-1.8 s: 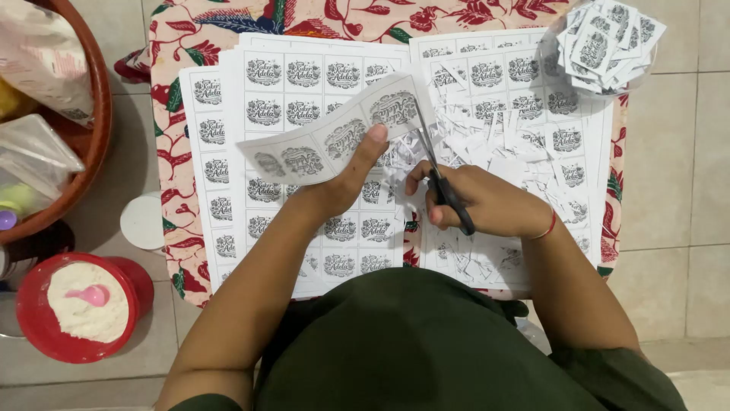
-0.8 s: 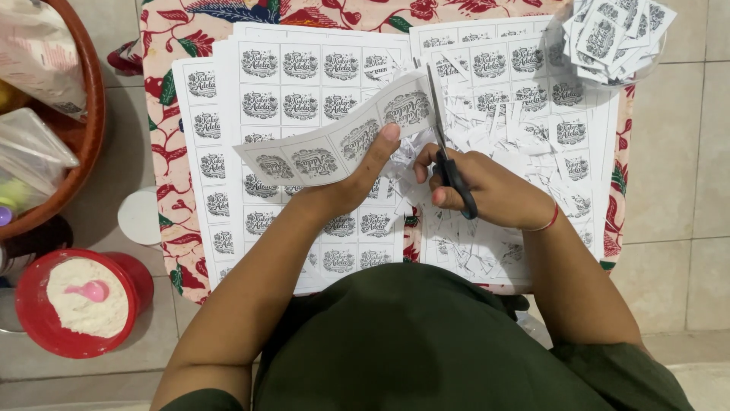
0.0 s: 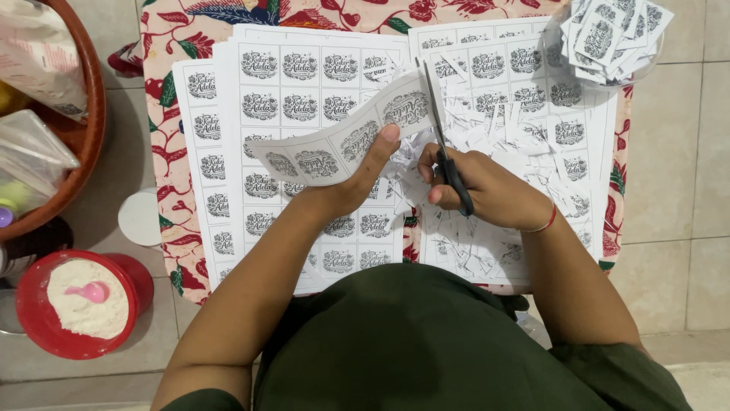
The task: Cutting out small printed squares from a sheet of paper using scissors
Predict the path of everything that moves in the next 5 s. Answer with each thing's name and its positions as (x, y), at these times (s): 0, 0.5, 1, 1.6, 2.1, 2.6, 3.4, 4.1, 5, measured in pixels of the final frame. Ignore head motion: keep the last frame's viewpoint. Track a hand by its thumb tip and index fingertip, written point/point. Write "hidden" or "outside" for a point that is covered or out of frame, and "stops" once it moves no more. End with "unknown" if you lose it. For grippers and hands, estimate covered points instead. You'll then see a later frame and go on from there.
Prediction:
black-handled scissors: (443, 153) (442, 150) (468, 138) (503, 134) (436, 173) (434, 163) stops
strip of printed paper labels: (342, 147) (339, 149) (344, 150) (387, 149) (345, 126) (381, 144) stops
left hand: (395, 142)/(389, 133) (403, 150)/(397, 135) (408, 159)/(403, 141) (424, 159)/(422, 142) (389, 133)/(395, 113) (403, 144)/(399, 155) (414, 148)/(402, 160) (425, 140)/(413, 150) (409, 141)/(397, 142)
right hand: (418, 193)/(424, 182) (417, 194)/(428, 189) (434, 180)/(437, 165) (464, 135)/(467, 127) (416, 219)/(405, 174) (414, 200)/(413, 188) (413, 203)/(415, 186) (414, 201)/(414, 181) (412, 198)/(415, 187)

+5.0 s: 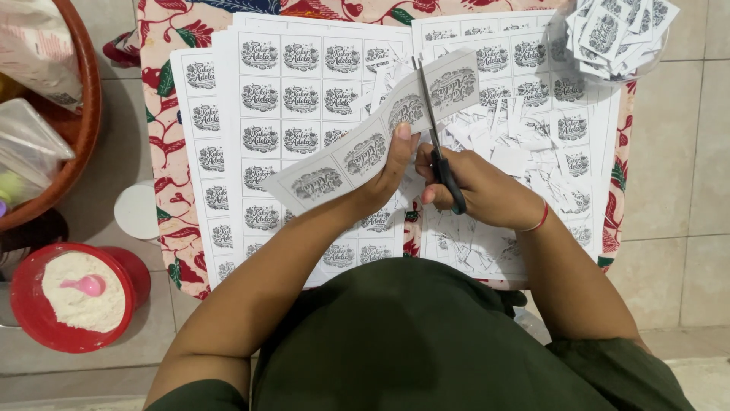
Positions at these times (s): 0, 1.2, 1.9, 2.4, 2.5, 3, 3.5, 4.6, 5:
strip of printed paper labels: (384, 134) (356, 150) stops
left hand: (413, 133)/(401, 135) (413, 143)/(394, 127) (412, 159)/(391, 125) (412, 147)/(402, 109) (409, 149)/(399, 111) (403, 153)/(393, 116) (406, 143)/(395, 107) stops

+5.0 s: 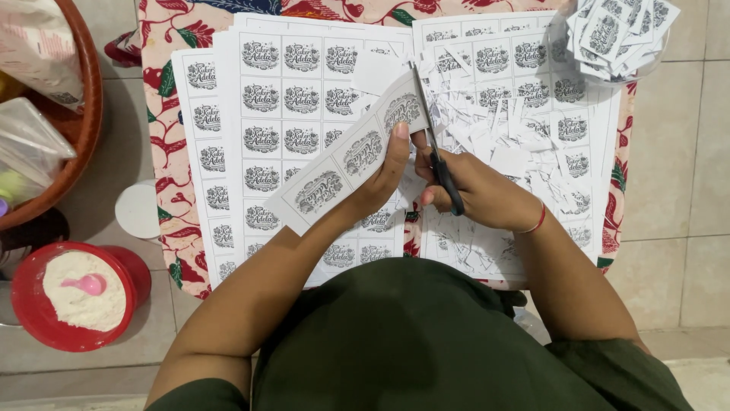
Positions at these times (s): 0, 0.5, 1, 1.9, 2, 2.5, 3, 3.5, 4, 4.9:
black-handled scissors: (436, 153) (436, 153) (439, 159) (519, 121) (518, 121) (447, 161) (435, 165) stops
strip of printed paper labels: (359, 153) (359, 153) (357, 149) (402, 136) (401, 136) (375, 116) (398, 128) stops
left hand: (410, 141)/(398, 109) (415, 153)/(407, 106) (413, 174)/(412, 123) (419, 146)/(408, 175) (421, 139)/(401, 175) (402, 122)/(398, 104) (413, 152)/(415, 126) (420, 141)/(429, 163) (419, 160)/(424, 130) (421, 143)/(423, 146)
right hand: (413, 198)/(425, 188) (413, 198)/(427, 192) (423, 199)/(417, 184) (452, 131)/(463, 132) (454, 128)/(465, 128) (428, 198)/(417, 178) (420, 208)/(415, 189) (419, 210)/(418, 194) (421, 212)/(422, 198) (418, 206)/(425, 193)

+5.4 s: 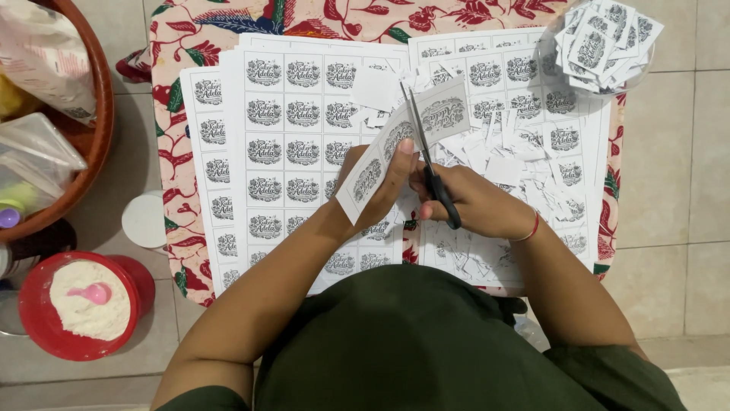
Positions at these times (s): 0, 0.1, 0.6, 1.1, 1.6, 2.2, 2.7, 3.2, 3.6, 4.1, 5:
black-handled scissors: (429, 167) (429, 167) (428, 165) (430, 166) (483, 143) (441, 167) (432, 172) stops
strip of printed paper labels: (397, 138) (396, 138) (394, 137) (375, 155) (390, 170) (380, 143) (378, 142) (380, 143) stops
left hand: (408, 138)/(410, 177) (405, 139)/(405, 178) (408, 142)/(411, 177) (405, 146)/(412, 175) (423, 152)/(401, 188) (398, 136)/(379, 175) (391, 132)/(377, 172) (396, 136)/(380, 174) (395, 137)/(381, 173) (397, 140)/(384, 169) (399, 141)/(388, 167)
right hand: (412, 213)/(417, 201) (411, 210)/(418, 200) (409, 209)/(417, 201) (405, 204)/(422, 207) (429, 158)/(430, 158) (425, 208)/(413, 168) (413, 211)/(412, 192) (411, 205)/(415, 192) (410, 204)/(412, 192) (415, 207)/(413, 190) (419, 208)/(414, 188)

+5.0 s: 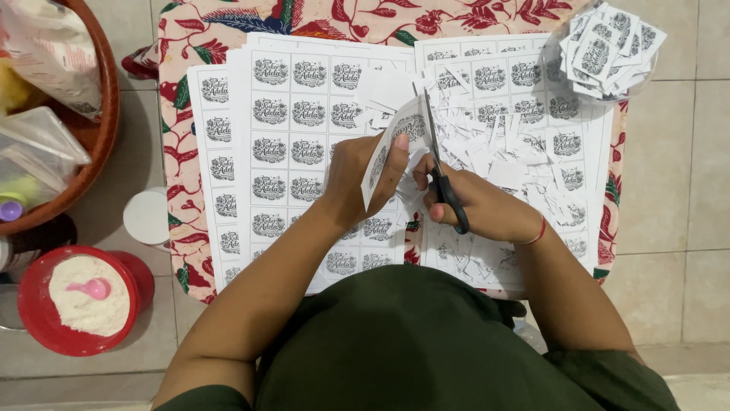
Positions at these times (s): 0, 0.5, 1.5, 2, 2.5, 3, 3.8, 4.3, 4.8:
black-handled scissors: (438, 171) (437, 171) (437, 170) (437, 167) (437, 165) (436, 165) (508, 131) (468, 151) (430, 174)
strip of printed paper labels: (390, 145) (391, 147) (389, 146) (386, 145) (386, 143) (385, 144) (423, 136) (407, 121) (415, 127)
left hand: (405, 143)/(393, 168) (405, 144)/(392, 170) (406, 143)/(391, 169) (403, 139)/(390, 172) (403, 137)/(388, 174) (402, 137)/(386, 179) (416, 149)/(393, 184) (396, 135)/(386, 173) (407, 143)/(404, 192)
right hand: (423, 209)/(418, 189) (421, 210)/(419, 190) (418, 209)/(417, 191) (416, 205)/(419, 191) (420, 206)/(418, 189) (415, 205)/(421, 200) (452, 142)/(461, 138) (446, 185)/(422, 152) (414, 214)/(403, 192)

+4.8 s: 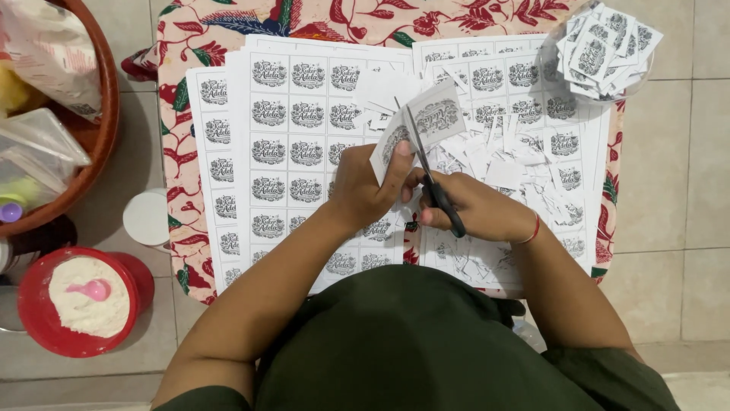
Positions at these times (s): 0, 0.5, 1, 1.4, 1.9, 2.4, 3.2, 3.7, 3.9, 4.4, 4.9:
right hand: (412, 215)/(401, 192) (412, 216)/(405, 203) (410, 216)/(421, 210) (418, 215)/(405, 201) (419, 216)/(406, 202) (416, 216)/(412, 206) (413, 213)/(412, 206) (412, 214)/(416, 205) stops

